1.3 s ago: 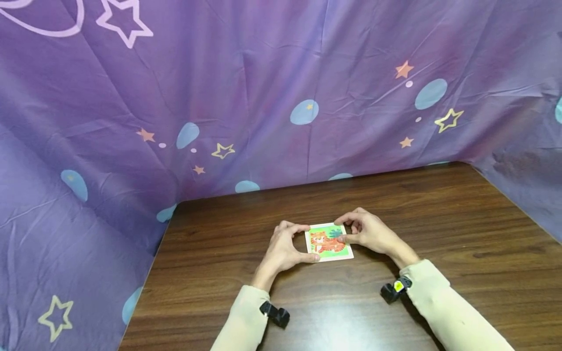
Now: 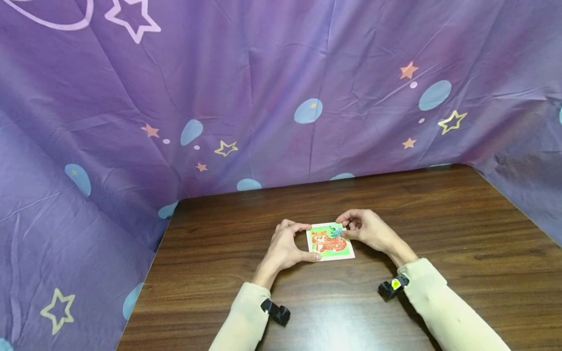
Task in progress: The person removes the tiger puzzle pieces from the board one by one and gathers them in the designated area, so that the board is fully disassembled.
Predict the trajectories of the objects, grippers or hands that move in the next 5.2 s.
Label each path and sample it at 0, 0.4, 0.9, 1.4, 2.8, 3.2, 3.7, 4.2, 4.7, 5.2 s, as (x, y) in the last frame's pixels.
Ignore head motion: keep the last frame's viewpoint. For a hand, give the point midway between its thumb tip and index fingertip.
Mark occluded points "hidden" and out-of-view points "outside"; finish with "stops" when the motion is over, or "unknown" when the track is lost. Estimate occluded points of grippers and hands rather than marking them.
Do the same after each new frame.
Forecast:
green corner puzzle piece with teal leaves: (336, 231) (337, 231) (341, 221) (367, 204) (399, 217) stops
right hand: (345, 228) (346, 227) (351, 220) (375, 203) (406, 215) (405, 215) (405, 215) (408, 210) (401, 193) (374, 198)

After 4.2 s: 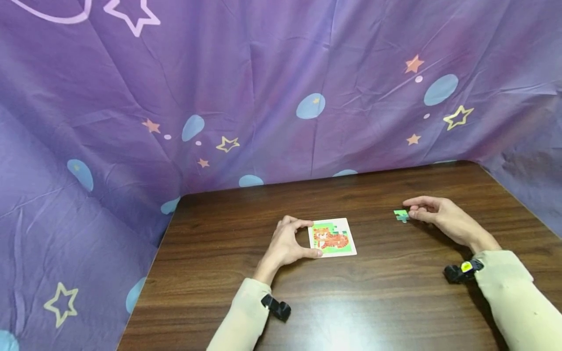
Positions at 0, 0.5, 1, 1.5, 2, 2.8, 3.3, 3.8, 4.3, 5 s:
right hand: (411, 208) (405, 190) (377, 195) (356, 220) (352, 234) (351, 237) (351, 238) (353, 236) (353, 236) (354, 229)

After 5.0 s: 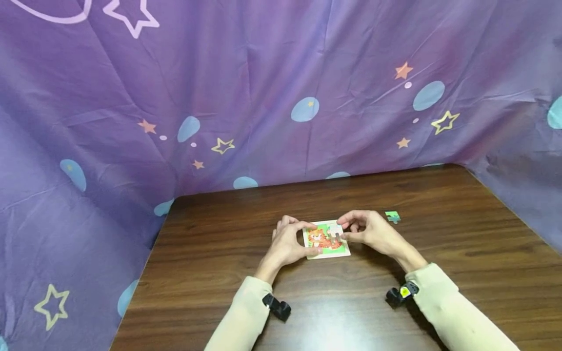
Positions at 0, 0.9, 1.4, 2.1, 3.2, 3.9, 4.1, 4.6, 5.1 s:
orange and teal edge puzzle piece: (336, 231) (386, 192) (397, 206) (400, 230) stops
right hand: (347, 229) (396, 193) (407, 205) (409, 227) (408, 229) (410, 224) (410, 222) (396, 210) (355, 214)

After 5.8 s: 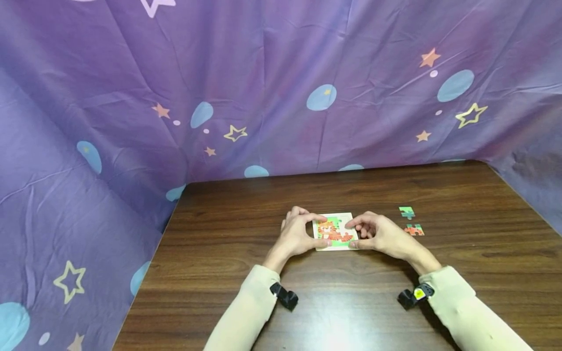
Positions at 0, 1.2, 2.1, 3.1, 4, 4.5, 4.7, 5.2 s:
orange and green corner puzzle piece: (348, 241) (349, 239) (349, 237) (388, 209) (422, 226) (425, 243) stops
right hand: (354, 235) (354, 238) (356, 236) (394, 208) (426, 223) (429, 240) stops

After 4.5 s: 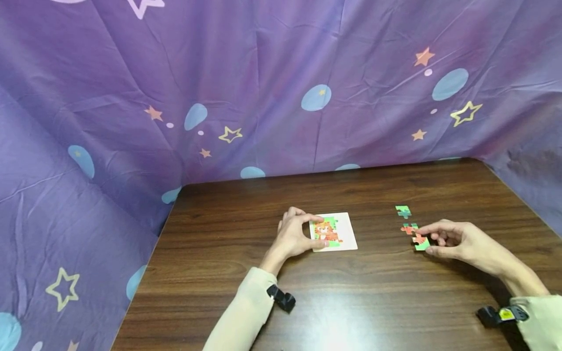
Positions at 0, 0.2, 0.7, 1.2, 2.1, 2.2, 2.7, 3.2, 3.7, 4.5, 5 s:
right hand: (426, 240) (425, 242) (423, 243) (424, 243) (426, 229) (424, 224) (397, 203) (359, 202) (344, 212) (341, 226) (341, 225)

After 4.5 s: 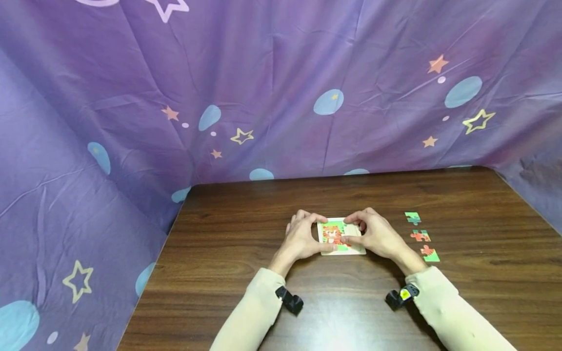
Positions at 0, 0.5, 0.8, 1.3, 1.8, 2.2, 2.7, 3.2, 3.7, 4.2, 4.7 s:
green edge puzzle piece with orange patch: (337, 225) (337, 225) (337, 223) (338, 224) (338, 223) (338, 222) (340, 223) (365, 207) (393, 206) (392, 215) (388, 218)
right hand: (350, 230) (349, 229) (350, 229) (351, 226) (351, 225) (353, 224) (355, 223) (379, 208) (407, 206) (406, 214) (400, 217)

